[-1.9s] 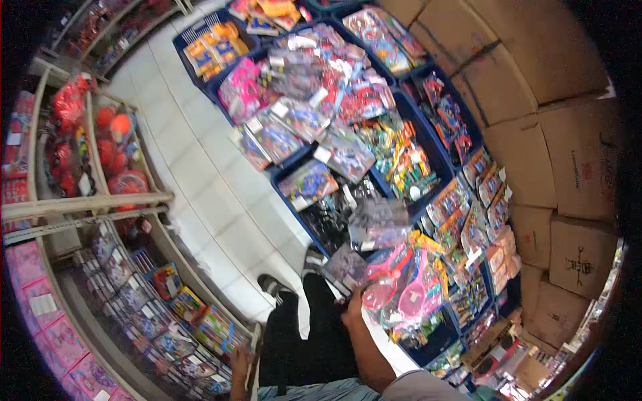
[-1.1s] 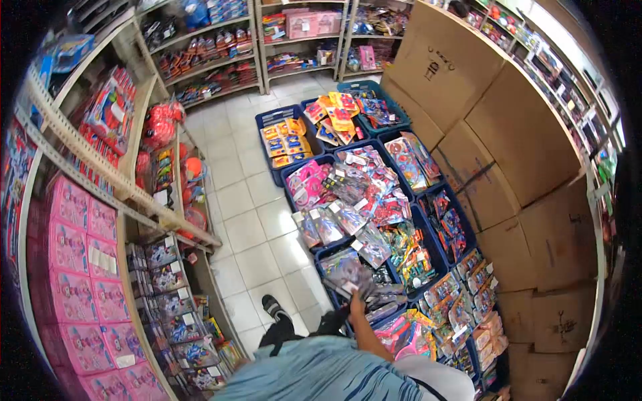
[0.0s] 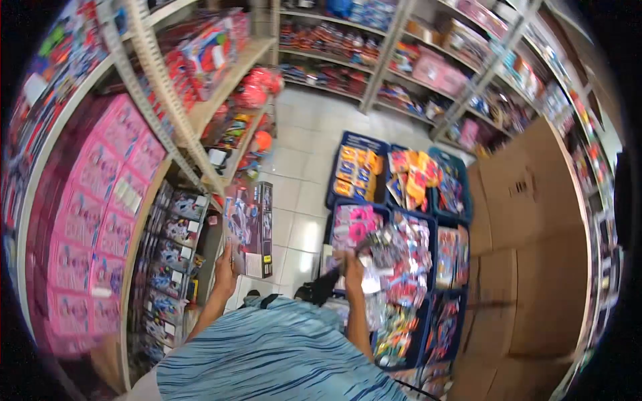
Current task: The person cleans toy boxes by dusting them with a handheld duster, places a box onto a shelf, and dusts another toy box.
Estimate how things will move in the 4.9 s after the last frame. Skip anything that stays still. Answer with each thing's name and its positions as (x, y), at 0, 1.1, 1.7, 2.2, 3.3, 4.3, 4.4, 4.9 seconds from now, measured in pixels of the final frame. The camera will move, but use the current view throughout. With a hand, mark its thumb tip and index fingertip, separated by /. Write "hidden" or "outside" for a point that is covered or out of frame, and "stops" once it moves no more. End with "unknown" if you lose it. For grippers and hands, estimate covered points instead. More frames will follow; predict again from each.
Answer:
black feather duster: (326, 283) (287, 221) (229, 191) (201, 188) (220, 199) (200, 195) (197, 208) (188, 189)
gray toy car box: (249, 229) (242, 243) (205, 209) (192, 192) (203, 188) (184, 181) (183, 184) (157, 203)
left hand: (227, 247)/(237, 247) (222, 267)/(228, 265) (187, 224)/(194, 224) (168, 206)/(176, 207) (176, 196)/(183, 203) (165, 195)/(173, 196) (166, 196)/(173, 195) (148, 219)/(151, 215)
right hand: (350, 253)/(339, 257) (327, 210)/(323, 213) (260, 176)/(258, 184) (229, 166)/(227, 175) (252, 175)/(250, 182) (221, 170)/(224, 180) (214, 172)/(220, 180) (196, 157)/(202, 158)

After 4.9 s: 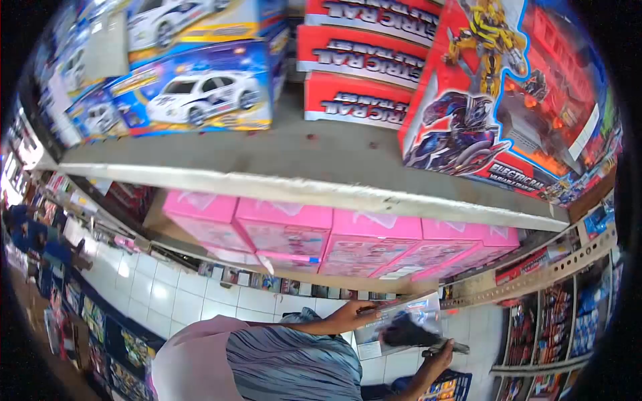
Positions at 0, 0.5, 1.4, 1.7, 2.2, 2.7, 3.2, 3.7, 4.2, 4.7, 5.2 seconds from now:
black feather duster: (413, 335) (400, 341) outside outside (402, 393) (372, 389) (349, 394) (368, 398) (370, 392) (347, 384) (352, 374)
gray toy car box: (398, 323) (376, 342) (392, 392) (396, 393) (373, 374) (367, 371) (367, 379) (362, 378) (365, 374) (371, 364) (368, 365)
left hand: (379, 317)/(382, 309) (351, 343)/(352, 336) (370, 388)/(369, 384) (376, 386)/(373, 383) (355, 364)/(355, 360) (340, 363)/(348, 356) (335, 373)/(347, 359) (335, 368)/(343, 359) (341, 362)/(347, 354) (343, 352)/(348, 344) (341, 352)/(347, 343)
right hand: (449, 344)/(446, 341) (441, 341)/(433, 339) outside outside outside outside outside outside outside outside/(364, 399) (375, 399)/(364, 397)

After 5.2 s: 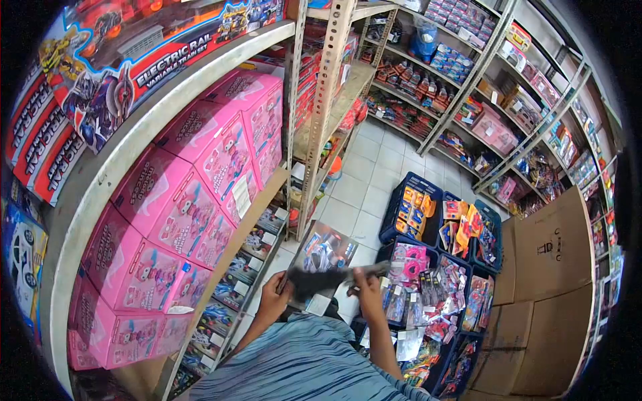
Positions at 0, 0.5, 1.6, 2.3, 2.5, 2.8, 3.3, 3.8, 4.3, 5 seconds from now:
black feather duster: (323, 281) (343, 268) (377, 270) (380, 264) (395, 248) (388, 249) (406, 253) (392, 264) (376, 268) (388, 267)
gray toy car box: (321, 263) (324, 272) (343, 290) (363, 267) (368, 265) (366, 268) (374, 268) (372, 263) (366, 248) (363, 244)
left hand: (295, 282)/(290, 273) (297, 286)/(294, 278) (317, 303)/(314, 291) (342, 280)/(337, 270) (348, 278)/(341, 265) (348, 281)/(340, 268) (355, 282)/(348, 270) (348, 280)/(343, 273) (343, 277)/(338, 265) (347, 252)/(347, 255)
right hand: (361, 268)/(356, 277) (379, 267)/(371, 270) (406, 272)/(398, 274) (414, 266)/(403, 273) (426, 256)/(417, 258) (420, 250)/(413, 253) (437, 255)/(428, 259) (430, 255)/(421, 261) (407, 247)/(402, 257) (419, 252)/(412, 258)

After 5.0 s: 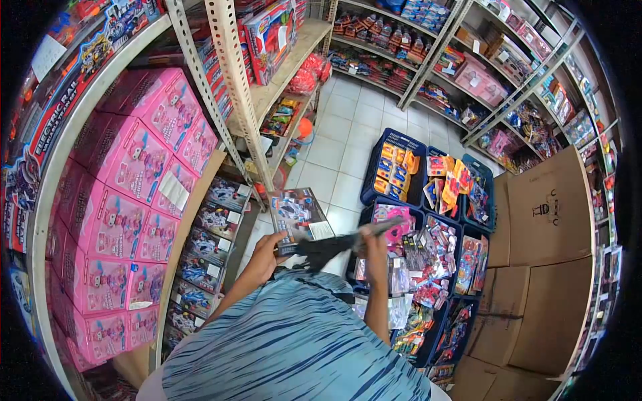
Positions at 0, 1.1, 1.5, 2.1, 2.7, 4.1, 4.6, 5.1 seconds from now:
black feather duster: (331, 248) (355, 217) (340, 232) (326, 220) (294, 241) (258, 247) (254, 243) (270, 235)
gray toy car box: (302, 223) (301, 231) (297, 243) (277, 245) (255, 245) (241, 238) (250, 246) (247, 254)
left hand: (282, 234)/(285, 237) (267, 243)/(277, 244) (260, 251)/(273, 250) (244, 255)/(257, 254) (223, 251)/(233, 256) (213, 248)/(222, 242) (226, 261)/(231, 246) (229, 272)/(227, 251)
right hand: (367, 230)/(361, 236) (386, 228)/(376, 230) (362, 242)/(357, 243) (348, 237)/(341, 238) (318, 245)/(310, 251) (293, 249)/(287, 253) (285, 245)/(282, 249) (297, 247)/(297, 248)

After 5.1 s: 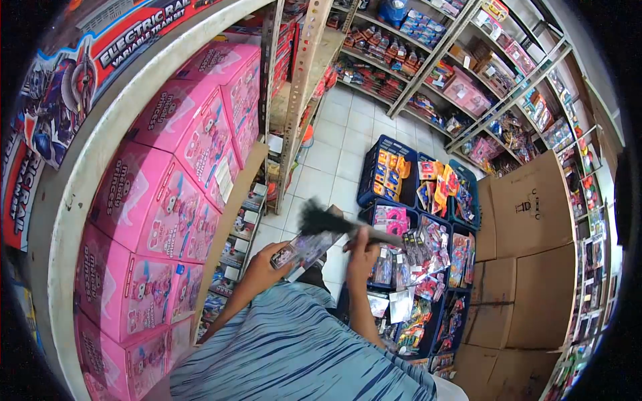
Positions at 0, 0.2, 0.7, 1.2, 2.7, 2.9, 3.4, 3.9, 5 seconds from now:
black feather duster: (333, 224) (325, 238) (336, 245) (307, 265) (381, 253) (391, 244) (424, 232) (421, 240) (389, 240)
gray toy car box: (311, 244) (309, 248) (306, 251) (313, 255) (369, 253) (378, 250) (386, 253) (386, 256) (354, 258)
left hand: (292, 265)/(287, 243) (295, 269)/(288, 248) (290, 272)/(284, 253) (293, 274)/(289, 262) (357, 270)/(352, 260) (371, 265)/(364, 256) (378, 271)/(370, 258) (375, 270)/(366, 258) (351, 277)/(338, 269)
right hand: (365, 232)/(359, 234) (353, 245)/(350, 243) (365, 250)/(363, 251) (336, 262)/(333, 261) (402, 265)/(398, 263) (410, 258)/(403, 260) (436, 247)/(426, 252) (437, 255)/(428, 259) (403, 246)/(400, 245)

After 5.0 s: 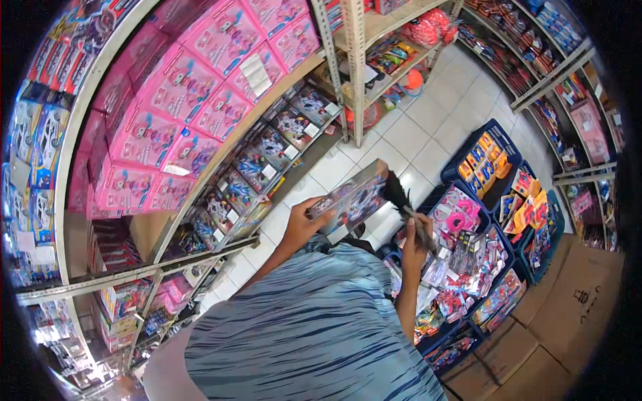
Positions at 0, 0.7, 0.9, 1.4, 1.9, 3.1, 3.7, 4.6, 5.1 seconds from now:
black feather duster: (402, 204) (374, 239) (380, 233) (356, 235) (329, 233) (325, 235) (322, 248) (315, 280) (321, 280)
gray toy car box: (351, 198) (360, 197) (361, 196) (332, 200) (294, 212) (313, 212) (334, 207) (318, 215) (315, 229)
left hand: (333, 215)/(329, 201) (344, 204)/(342, 198) (344, 202)/(344, 197) (306, 203)/(309, 200) (273, 213)/(278, 206) (283, 210)/(288, 205) (294, 219)/(300, 207) (270, 242)/(299, 204) (270, 251)/(297, 217)
right hand: (412, 220)/(412, 218) (400, 233)/(400, 233) (407, 237)/(405, 235) (388, 235)/(384, 239) (362, 241)/(358, 241) (352, 237)/(346, 239) (348, 241)/(343, 246) (353, 282)/(357, 278) (364, 291)/(366, 286)

